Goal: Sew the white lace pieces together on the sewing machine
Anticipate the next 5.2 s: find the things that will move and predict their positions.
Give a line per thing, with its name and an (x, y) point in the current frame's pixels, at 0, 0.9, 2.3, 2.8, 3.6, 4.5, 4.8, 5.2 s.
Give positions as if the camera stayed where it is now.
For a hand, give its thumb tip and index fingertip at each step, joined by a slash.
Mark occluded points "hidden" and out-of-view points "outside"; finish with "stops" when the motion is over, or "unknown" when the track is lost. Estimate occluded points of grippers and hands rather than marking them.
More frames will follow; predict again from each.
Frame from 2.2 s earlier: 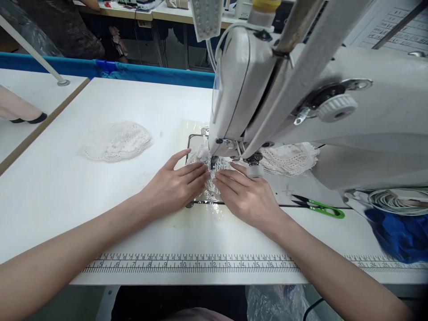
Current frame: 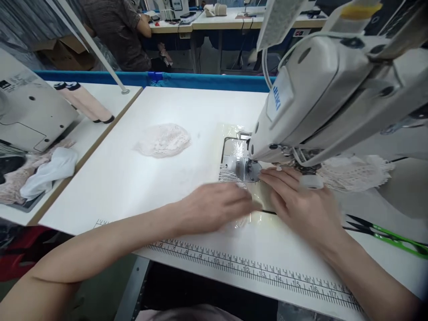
white lace piece: (234, 181) (230, 202) (229, 203) (230, 215) (229, 216) (229, 213) (234, 197) (239, 198)
left hand: (240, 201)/(255, 197) (241, 203)/(242, 194) (235, 199)/(228, 202) (232, 199)/(249, 196) (235, 206)/(244, 207) (239, 201)/(242, 181) (244, 209)/(249, 195) (250, 200)/(254, 186)
right hand: (276, 184)/(260, 175) (242, 203)/(246, 197) (251, 200)/(247, 202) (261, 214)/(255, 215) (261, 222)/(256, 225) (249, 190)/(250, 195) (252, 182)/(251, 186) (267, 192)/(255, 185)

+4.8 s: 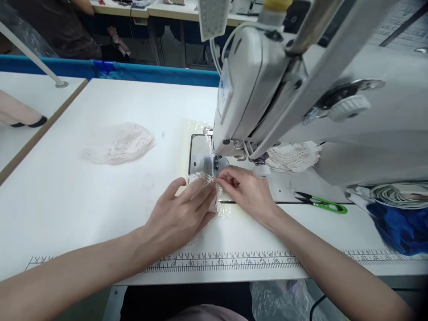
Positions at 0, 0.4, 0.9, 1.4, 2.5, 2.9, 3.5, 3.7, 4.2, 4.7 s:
white lace piece: (204, 194) (209, 194) (209, 191) (208, 186) (207, 176) (207, 174) (212, 171) (209, 175) (206, 168) (203, 162)
left hand: (213, 205)/(217, 190) (218, 195)/(222, 180) (215, 189)/(223, 175) (215, 189)/(222, 174) (217, 211)/(212, 191) (194, 179)/(204, 185) (217, 174)/(201, 185) (213, 187)/(215, 184) (210, 188)/(217, 183) (211, 181)/(219, 176)
right hand: (220, 177)/(220, 180) (234, 185)/(223, 179) (233, 183)/(223, 173) (233, 183)/(223, 172) (231, 181)/(219, 178) (227, 178)/(222, 178) (227, 172)/(223, 174) (227, 181)/(222, 184) (232, 181)/(224, 185) (232, 176)/(222, 177)

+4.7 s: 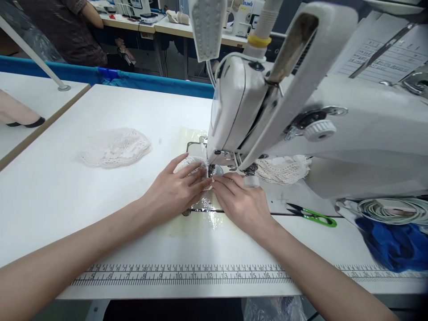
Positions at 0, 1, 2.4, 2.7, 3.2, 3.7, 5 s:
white lace piece: (197, 169) (197, 169) (196, 169) (207, 191) (213, 188) (214, 190) (217, 184)
left hand: (204, 189)/(212, 184) (204, 197)/(211, 185) (195, 178)/(199, 172) (195, 189)/(193, 185) (198, 187)/(211, 184) (197, 190)/(212, 187) (204, 197)/(207, 194)
right hand: (224, 185)/(215, 185) (229, 187)/(215, 182) (221, 192)/(204, 188) (214, 198)/(211, 198) (220, 189)/(218, 180) (218, 187)/(216, 171) (227, 197)/(216, 194)

